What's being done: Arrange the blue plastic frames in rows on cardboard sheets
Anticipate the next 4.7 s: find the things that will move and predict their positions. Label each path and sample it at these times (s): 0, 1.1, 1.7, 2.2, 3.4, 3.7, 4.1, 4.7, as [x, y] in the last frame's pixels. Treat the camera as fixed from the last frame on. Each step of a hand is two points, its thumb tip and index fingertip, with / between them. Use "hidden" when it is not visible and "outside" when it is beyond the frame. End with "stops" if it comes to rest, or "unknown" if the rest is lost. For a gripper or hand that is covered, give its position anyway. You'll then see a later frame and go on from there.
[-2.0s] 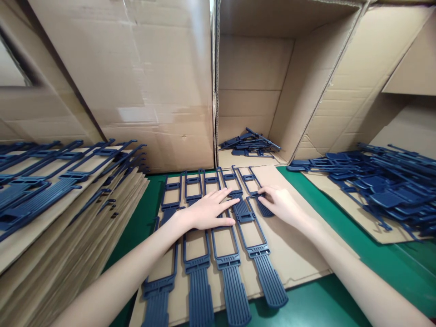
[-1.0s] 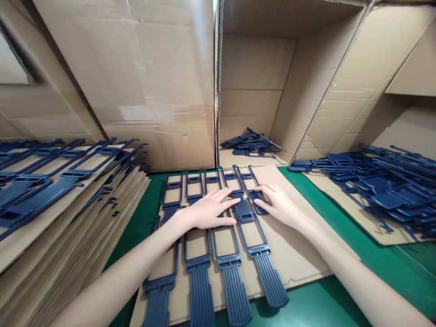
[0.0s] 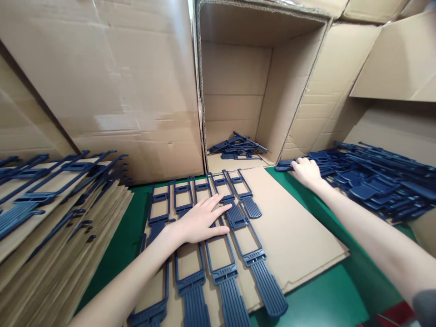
long blue plastic frame: [300, 166] [290, 165] [293, 209] [286, 238] [288, 249] [284, 249] [283, 248] [285, 253]
right hand: [291, 170]/[293, 168] [298, 160]/[289, 158] [313, 218]/[304, 211] [311, 248]/[298, 240] [310, 258]/[301, 259] [303, 256]/[291, 258] [296, 250]/[284, 240] [272, 208]/[265, 202]

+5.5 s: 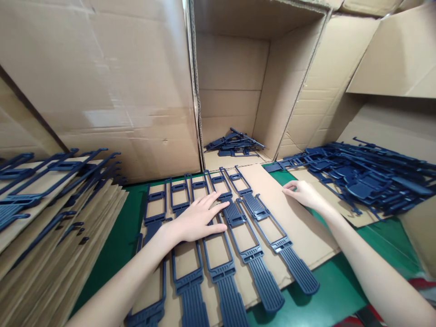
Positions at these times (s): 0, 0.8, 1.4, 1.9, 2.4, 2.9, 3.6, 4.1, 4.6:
short blue plastic frame: [281, 165] [282, 165] [283, 166] [264, 184] [272, 191] [271, 191] [265, 196] [265, 195] [272, 192]
left hand: [227, 229]/[228, 205] [226, 230]/[228, 206] [225, 232]/[228, 207] [225, 232]/[229, 207] [225, 229]/[229, 205] [246, 173]/[239, 160] [241, 180]/[234, 169] [241, 180]/[234, 170] [247, 185]/[241, 173]
right hand: [284, 191]/[283, 192] [281, 171]/[279, 164] [290, 166]/[282, 163] [272, 184]/[257, 180] [265, 190]/[261, 190] [263, 189]/[260, 191] [259, 194]/[254, 198] [260, 193]/[254, 195] [272, 195]/[262, 188]

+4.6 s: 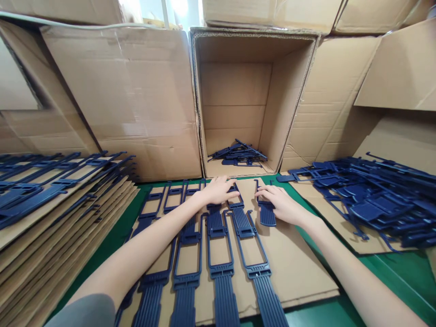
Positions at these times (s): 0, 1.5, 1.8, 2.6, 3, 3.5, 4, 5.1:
short blue plastic frame: [264, 203] [251, 202] stops
long blue plastic frame: [299, 175] [299, 175] [299, 175] [299, 175] [301, 176] [303, 174] [261, 203] [262, 213]
left hand: [240, 193]/[237, 181] [242, 213]/[243, 199] stops
right hand: [265, 206]/[255, 198] [253, 203]/[247, 199] [254, 206]/[248, 201] [289, 189]/[293, 185] [291, 188]/[294, 181] [302, 176]/[295, 173] [274, 199]/[267, 198] [261, 196]/[265, 191]

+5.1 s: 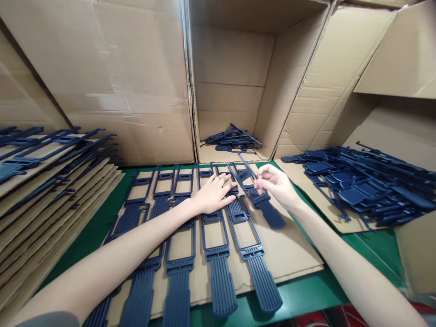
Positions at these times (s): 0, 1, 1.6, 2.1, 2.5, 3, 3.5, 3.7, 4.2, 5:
long blue plastic frame: [260, 197] [281, 231] [273, 242] stops
left hand: [235, 198]/[236, 185] [236, 198]/[237, 184] [236, 198]/[237, 184] [235, 197]/[237, 185] [247, 220]/[253, 197] [246, 221]/[251, 198] stops
right hand: [256, 181]/[260, 176] [257, 192]/[267, 203] [260, 203]/[277, 213] [257, 195]/[268, 201] [258, 182]/[258, 184] [247, 191]/[242, 185] [247, 191]/[242, 187] [246, 191]/[241, 186] [246, 192]/[241, 187] [248, 189]/[245, 182]

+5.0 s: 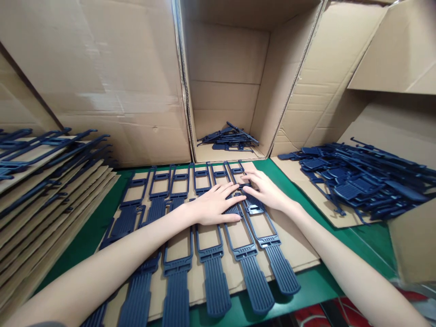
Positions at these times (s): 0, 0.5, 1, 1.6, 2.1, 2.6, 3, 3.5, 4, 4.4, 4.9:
short blue plastic frame: hidden hidden hidden hidden [310, 166] [309, 161] [277, 168] [287, 179] [279, 175] [278, 177] [266, 178]
right hand: [245, 187]/[242, 180] [296, 174]/[305, 168] [293, 171]/[298, 167] [289, 172]/[294, 169] [295, 173]/[300, 169] [295, 160]/[295, 153] [261, 178]/[266, 187] [284, 171]/[295, 169] [276, 177]/[280, 171] [276, 172]/[278, 165] [266, 172]/[267, 168]

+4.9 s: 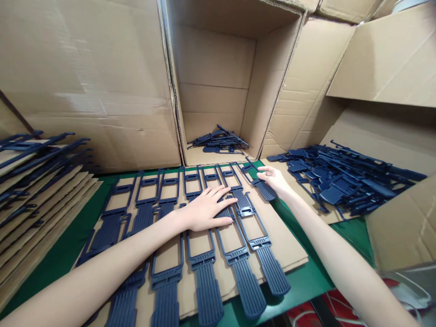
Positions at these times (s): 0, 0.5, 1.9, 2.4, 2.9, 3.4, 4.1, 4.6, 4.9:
long blue plastic frame: hidden hidden hidden hidden hidden [295, 165] [282, 160] [239, 184] [241, 190]
right hand: [257, 174]/[257, 171] [254, 176]/[254, 173] [251, 179]/[252, 176] [251, 179]/[251, 176] [270, 170]/[270, 167] [276, 171]/[284, 173] [263, 171]/[269, 160] [235, 200]/[228, 194] [241, 193]/[238, 183]

